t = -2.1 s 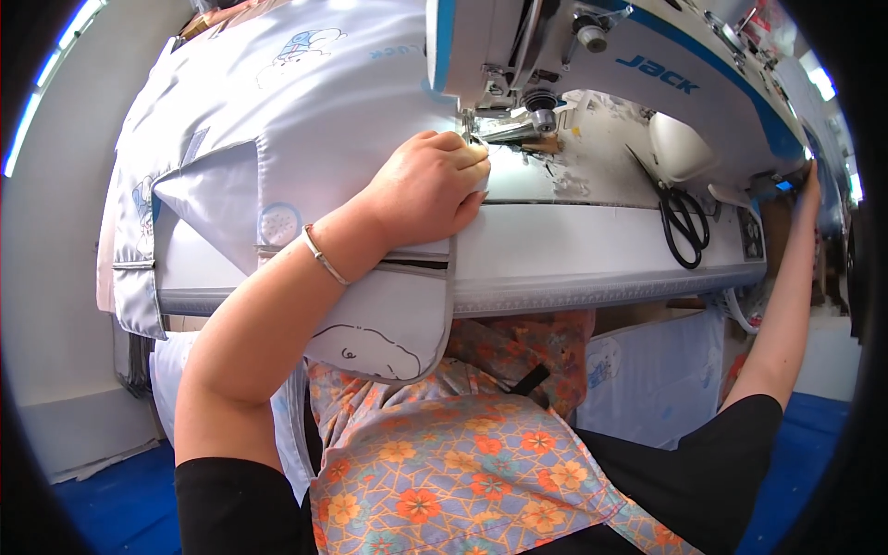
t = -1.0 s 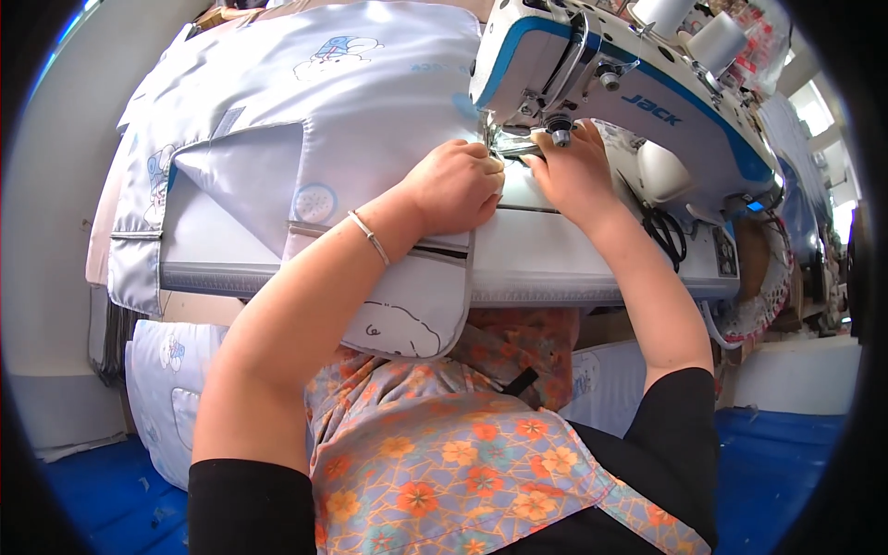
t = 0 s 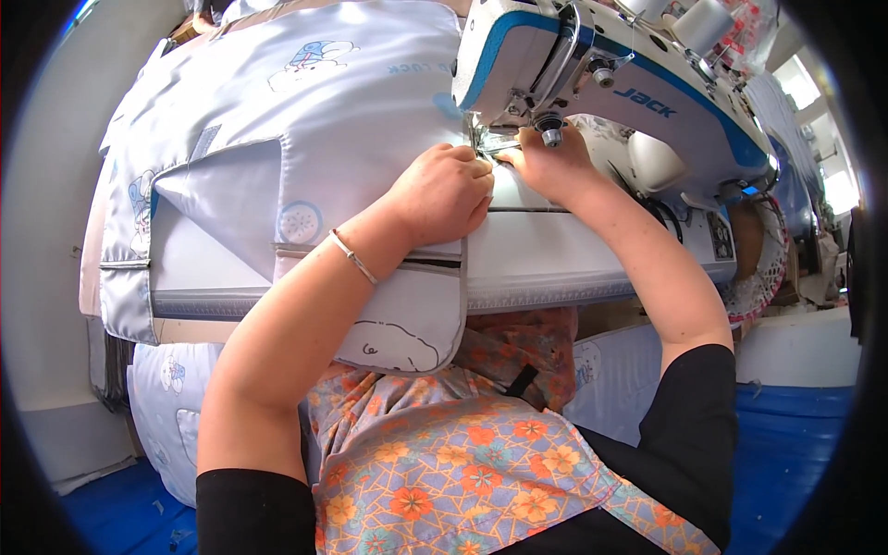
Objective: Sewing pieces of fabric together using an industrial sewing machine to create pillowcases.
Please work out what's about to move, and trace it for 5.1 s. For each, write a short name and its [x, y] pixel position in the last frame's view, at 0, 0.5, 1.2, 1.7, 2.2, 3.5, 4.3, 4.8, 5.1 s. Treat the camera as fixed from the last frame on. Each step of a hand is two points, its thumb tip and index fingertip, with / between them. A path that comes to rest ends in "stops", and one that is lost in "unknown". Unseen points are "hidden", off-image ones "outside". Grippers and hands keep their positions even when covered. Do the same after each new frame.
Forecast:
left hand: [485, 196]/[478, 193] [484, 194]/[482, 190] [481, 195]/[475, 193] [475, 197]/[485, 182] [478, 202]/[489, 188] [465, 184]/[466, 173] [471, 179]/[468, 177] [482, 166]/[467, 159] [453, 137]/[449, 138]
right hand: [501, 160]/[526, 146] [501, 160]/[525, 142] [496, 160]/[512, 127] [492, 153]/[509, 123] [504, 162]/[510, 138] [507, 171]/[500, 166] [512, 164]/[504, 158] [513, 171]/[500, 164] [515, 180]/[501, 176]

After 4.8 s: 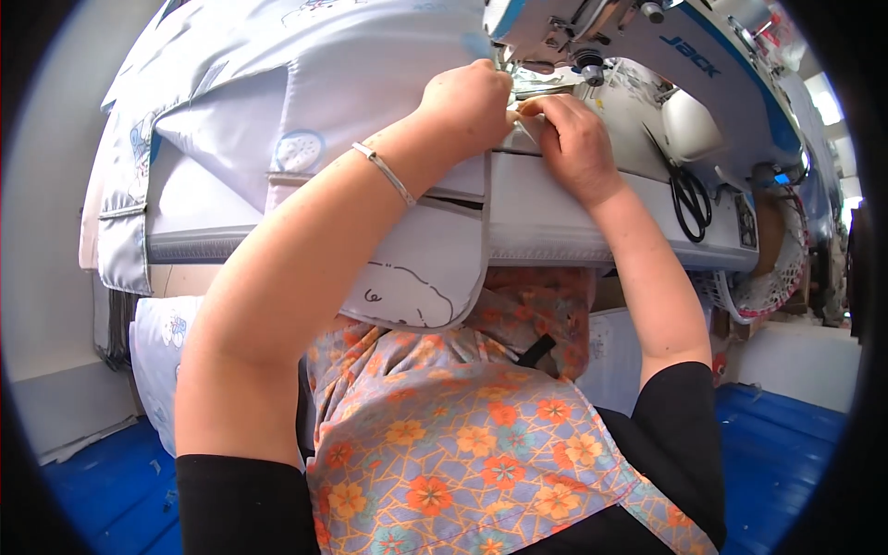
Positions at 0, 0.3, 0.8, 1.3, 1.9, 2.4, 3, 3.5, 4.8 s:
pale lavender printed fabric cover with grey trim: [337, 83] [335, 71] [330, 45] [364, 45] [361, 40] [371, 38] [353, 39] [350, 38] [354, 30]
left hand: [509, 113]/[494, 105] [480, 82]/[475, 84] [470, 52]/[472, 50] [480, 123]/[485, 92] [486, 124]/[484, 106] [491, 127]/[485, 117] [479, 114]/[468, 108] [476, 117]/[470, 109] [462, 127]/[484, 108]
right hand: [543, 121]/[529, 112] [545, 130]/[531, 123] [531, 142]/[516, 119] [515, 165]/[503, 151] [533, 151]/[524, 136] [566, 93]/[568, 98] [560, 84]/[558, 59] [537, 133]/[533, 117] [508, 162]/[495, 133]

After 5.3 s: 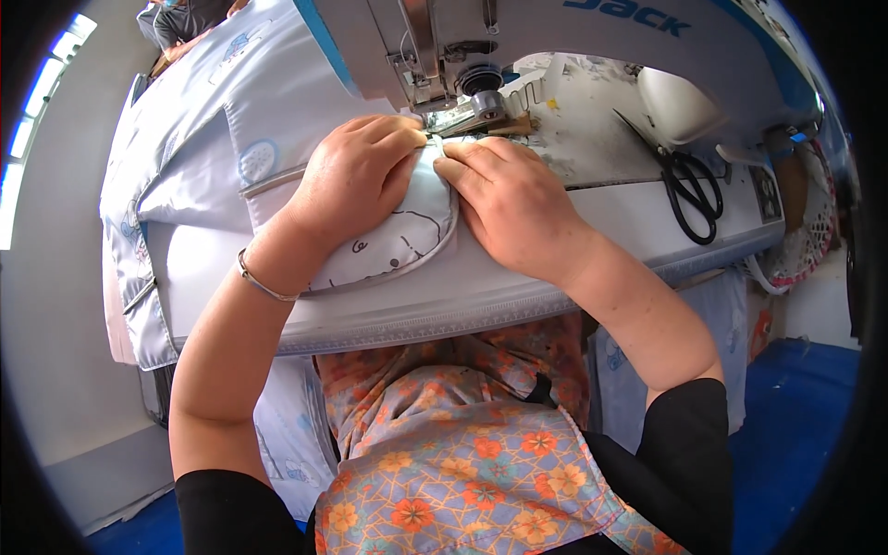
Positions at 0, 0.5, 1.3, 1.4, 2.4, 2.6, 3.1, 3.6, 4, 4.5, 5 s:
pale lavender printed fabric cover with grey trim: [271, 100] [269, 99] [270, 94] [274, 91] [230, 118] [189, 135] [201, 131] [211, 112] [218, 104] [231, 96] [227, 103]
left hand: [408, 162]/[418, 142] [420, 177]/[427, 148] [417, 166]/[429, 144] [418, 161]/[425, 144] [329, 212]/[352, 182] [334, 153]/[364, 129] [329, 207]/[348, 177] [355, 198]/[368, 166] [366, 188]/[379, 155] [374, 183]/[391, 141] [389, 188]/[405, 153]
right hand: [465, 195]/[443, 162] [470, 198]/[450, 170] [470, 196]/[448, 166] [471, 195]/[448, 164] [450, 198]/[429, 182] [422, 195]/[419, 181] [442, 210]/[423, 195] [455, 191]/[433, 174] [451, 186]/[437, 173] [456, 172]/[441, 156] [461, 175]/[447, 155]

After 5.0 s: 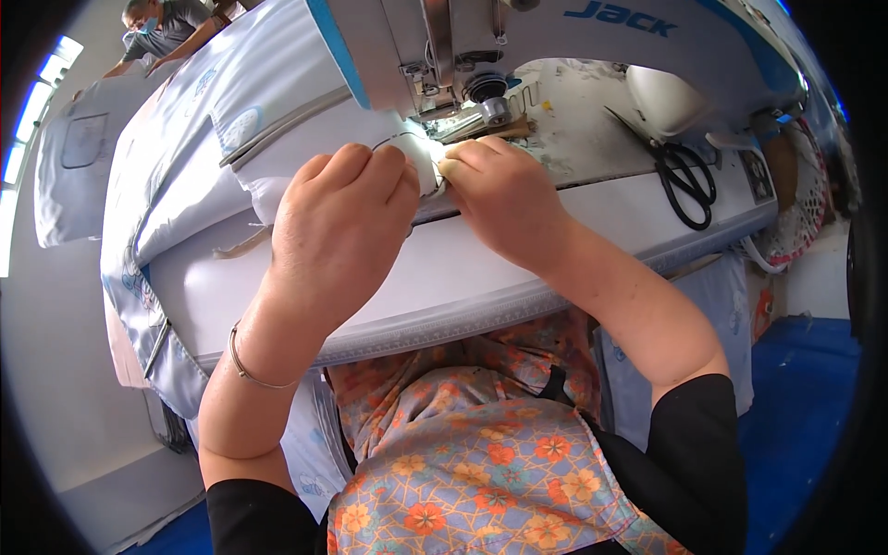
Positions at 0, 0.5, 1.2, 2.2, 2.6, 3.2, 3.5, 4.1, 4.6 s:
pale lavender printed fabric cover with grey trim: [222, 139] [215, 150] [221, 137] [206, 217] [204, 227] [217, 245] [224, 255] [224, 262] [224, 264]
left hand: [394, 211]/[407, 177] [393, 208]/[402, 179] [398, 197]/[406, 180] [403, 245]/[416, 218] [405, 253]/[408, 242] [415, 260]/[415, 260] [418, 251]/[420, 245] [421, 218]/[421, 196] [414, 210]/[416, 183]
right hand: [460, 187]/[445, 168] [460, 180]/[441, 160] [451, 172]/[447, 159] [460, 185]/[447, 168] [460, 182]/[447, 166] [459, 180]/[441, 161] [462, 181]/[443, 164] [500, 107]/[498, 97] [654, 165]/[655, 150]

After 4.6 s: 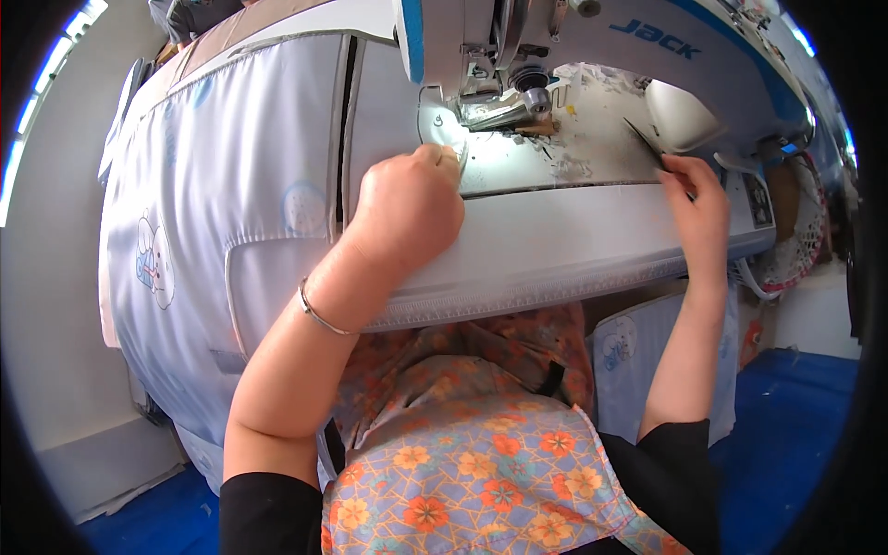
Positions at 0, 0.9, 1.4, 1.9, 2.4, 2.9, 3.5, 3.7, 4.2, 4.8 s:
pale lavender printed fabric cover with grey trim: [239, 208] [216, 195] [207, 199] [213, 238] [209, 249] [213, 242] [214, 240] [215, 240] [205, 256] [193, 282]
black-handled scissors: [672, 169] [656, 211] [497, 202] [541, 238] [547, 275] [545, 234] [523, 224] [516, 221] [537, 221] [462, 207]
left hand: [438, 185]/[442, 163] [412, 158]/[431, 134] [393, 155]/[409, 136] [391, 262]/[391, 247] [409, 199]/[415, 194] [420, 193]/[424, 185] [417, 173]/[420, 167] [415, 175]/[424, 169] [388, 218]/[386, 165] [345, 177]/[351, 158]
right hand: [661, 174]/[663, 161] [661, 235]/[656, 185] [519, 153]/[472, 198] [543, 220]/[515, 223] [534, 287]/[533, 249] [562, 254]/[543, 199] [545, 247]/[521, 192] [539, 244]/[518, 192] [552, 246]/[537, 197] [478, 237]/[458, 178]

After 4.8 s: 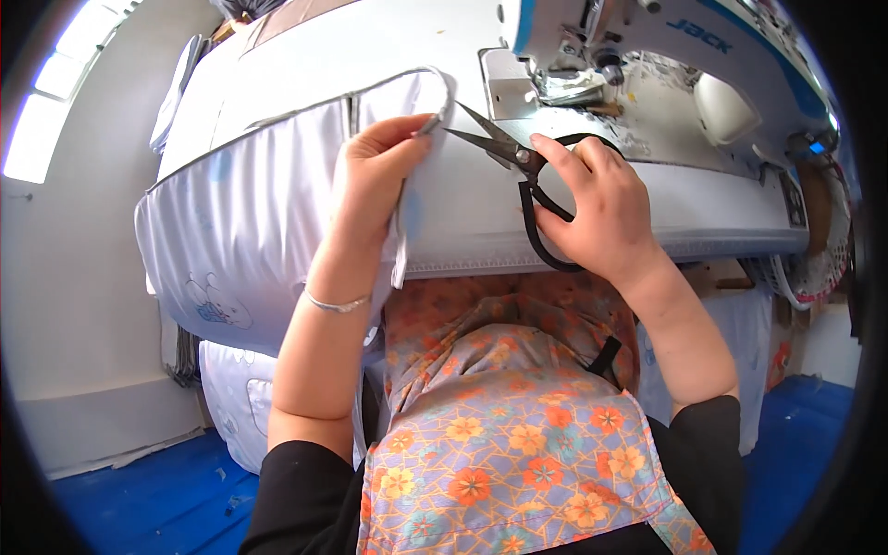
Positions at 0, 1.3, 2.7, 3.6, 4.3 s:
pale lavender printed fabric cover with grey trim: [264, 229] [311, 225] [314, 278] [321, 283] [321, 275]
black-handled scissors: [538, 171] [605, 189] [491, 199] [519, 240] [541, 191]
left hand: [427, 139]/[431, 123] [496, 187]/[505, 172] [346, 177]/[351, 171] [394, 198]/[398, 190] [412, 172]/[419, 162]
right hand: [547, 203]/[534, 146] [617, 210]/[599, 161] [491, 233]/[478, 176] [527, 271]/[512, 207] [544, 223]/[522, 191]

